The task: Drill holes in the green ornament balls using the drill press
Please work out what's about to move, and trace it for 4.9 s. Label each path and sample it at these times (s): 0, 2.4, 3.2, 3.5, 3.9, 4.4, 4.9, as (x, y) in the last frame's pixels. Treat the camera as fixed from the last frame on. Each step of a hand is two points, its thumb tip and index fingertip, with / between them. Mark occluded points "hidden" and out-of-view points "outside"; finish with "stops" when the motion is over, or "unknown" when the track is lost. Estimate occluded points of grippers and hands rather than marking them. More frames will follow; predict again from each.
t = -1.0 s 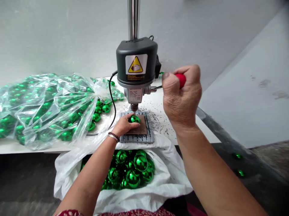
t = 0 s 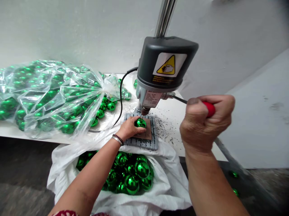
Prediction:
drill press lever with red knob: (208, 109) (216, 89) (213, 91) (213, 91) stops
green ornament ball: hidden hidden (99, 117) (118, 124) (132, 119) (138, 121) (140, 124)
left hand: (145, 130)/(142, 119) (95, 122)/(96, 116) (98, 116)/(101, 115) (118, 121)/(118, 122) (137, 121)/(134, 119) (141, 127)/(139, 117) (145, 129)/(142, 119)
right hand: (193, 102)/(193, 105) (198, 79)/(198, 85) (196, 83)/(201, 86) (198, 82)/(200, 88) (202, 80)/(202, 88) (205, 78)/(201, 86) (202, 81)/(202, 88)

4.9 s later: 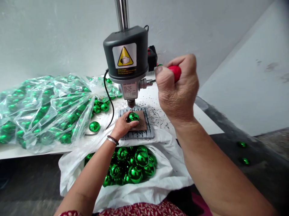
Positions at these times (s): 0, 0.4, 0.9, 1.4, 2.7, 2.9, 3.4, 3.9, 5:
drill press lever with red knob: (174, 73) (173, 84) (175, 77) (173, 84) (175, 62) (173, 61) (168, 61) (167, 64) (171, 66)
green ornament ball: (133, 118) (133, 118) (133, 117) (134, 117) (130, 121) (119, 130) (103, 160) (110, 167) hidden
left hand: (138, 121)/(134, 113) (138, 122)/(134, 113) (138, 121)/(135, 114) (138, 121)/(135, 115) (135, 124)/(132, 118) (122, 131)/(122, 128) (102, 157)/(106, 155) (112, 177)/(110, 156) (94, 130)/(93, 123)
right hand: (160, 66)/(165, 72) (160, 79)/(165, 84) (162, 74)/(166, 79) (161, 79)/(165, 83) (161, 58)/(164, 64) (160, 61)/(164, 64) (155, 62)/(163, 63) (155, 64)/(163, 64) (156, 63)/(164, 66)

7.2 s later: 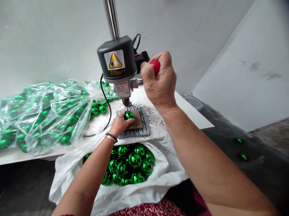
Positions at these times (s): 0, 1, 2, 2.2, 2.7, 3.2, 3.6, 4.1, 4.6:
drill press lever with red knob: (155, 67) (156, 92) (155, 73) (157, 68) (160, 68) (161, 68) (162, 66) (160, 70) (158, 72)
green ornament ball: (129, 116) (130, 117) (129, 118) (126, 121) (102, 143) (95, 155) (95, 157) (99, 159) hidden
left hand: (134, 120)/(128, 111) (135, 121)/(129, 112) (134, 122)/(129, 114) (131, 126)/(128, 118) (106, 149)/(105, 137) (94, 154)/(95, 146) (89, 155)/(93, 153) (94, 145)/(93, 139) (107, 114)/(105, 107)
right hand: (143, 60)/(149, 67) (148, 88)/(150, 90) (146, 71)/(149, 76) (145, 65)/(150, 70) (152, 67)/(151, 69) (153, 69)/(150, 68) (155, 68)/(152, 62) (151, 69)/(150, 70) (144, 69)/(150, 72)

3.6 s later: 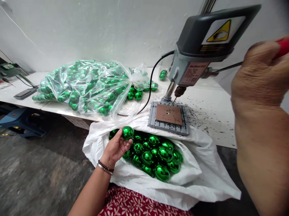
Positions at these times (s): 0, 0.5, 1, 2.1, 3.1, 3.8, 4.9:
drill press lever with red knob: (283, 47) (284, 49) (286, 50) (281, 52) (276, 11) (279, 10) (273, 70)
green ornament ball: hidden hidden (140, 95) (158, 106) (165, 107) (170, 107) (170, 109)
left hand: (123, 129)/(125, 128) (130, 122)/(128, 117) (141, 100)/(140, 93) (164, 106)/(159, 105) (171, 108)/(166, 105) (176, 113)/(171, 104) (175, 115)/(171, 106)
right hand: (266, 48)/(259, 41) (262, 48)/(259, 49) (260, 44)/(261, 52) (267, 41)/(264, 50) (270, 3)/(257, 16) (271, 3)/(259, 15) (254, 64)/(256, 69)

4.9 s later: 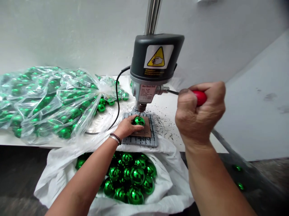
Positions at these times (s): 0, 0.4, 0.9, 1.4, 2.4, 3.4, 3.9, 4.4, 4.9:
drill press lever with red knob: (199, 98) (190, 109) (197, 95) (203, 64) (204, 65) (205, 67) stops
green ornament ball: (139, 122) (138, 122) (138, 122) (123, 141) hidden hidden hidden hidden hidden
green ornament ball: hidden hidden hidden hidden hidden (105, 112) (126, 122) (134, 119) (137, 121)
left hand: (143, 128)/(140, 118) (143, 128)/(141, 119) (143, 128)/(140, 121) (126, 151)/(125, 134) (108, 158)/(105, 138) (103, 108)/(107, 109) (129, 122)/(128, 121) (138, 123)/(136, 117) (141, 128)/(138, 115)
right hand: (186, 92)/(188, 95) (180, 102)/(181, 104) (185, 87)/(184, 93) (191, 62)/(189, 68) (192, 65)/(188, 63) (191, 52)/(188, 67) (185, 61)/(195, 66) (187, 58)/(198, 66) (186, 61)/(199, 67)

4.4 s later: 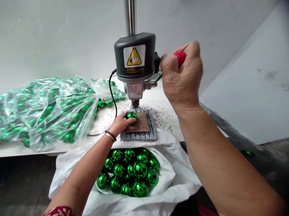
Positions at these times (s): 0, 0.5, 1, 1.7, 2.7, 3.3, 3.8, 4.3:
drill press lever with red knob: (179, 59) (179, 60) (180, 66) (178, 87) (168, 110) (175, 52) (177, 54) (177, 56)
green ornament ball: (131, 116) (135, 118) (136, 118) (136, 118) (136, 119) (125, 138) hidden hidden
clear plastic bag of green ornaments: (49, 112) (49, 112) (49, 112) (49, 112) (49, 112) (49, 112) (49, 112) (42, 114)
left hand: (136, 119)/(133, 114) (139, 124)/(135, 113) (141, 122)/(136, 113) (141, 122)/(137, 114) (140, 123)/(136, 115) (127, 146)/(127, 131) (97, 128)/(94, 124) (82, 126)/(79, 117)
right hand: (164, 54)/(174, 60) (164, 56)/(174, 60) (165, 62)/(172, 66) (167, 83)/(169, 86) (161, 103)/(163, 104) (163, 54)/(169, 56) (164, 57)/(167, 58) (165, 56)/(167, 56)

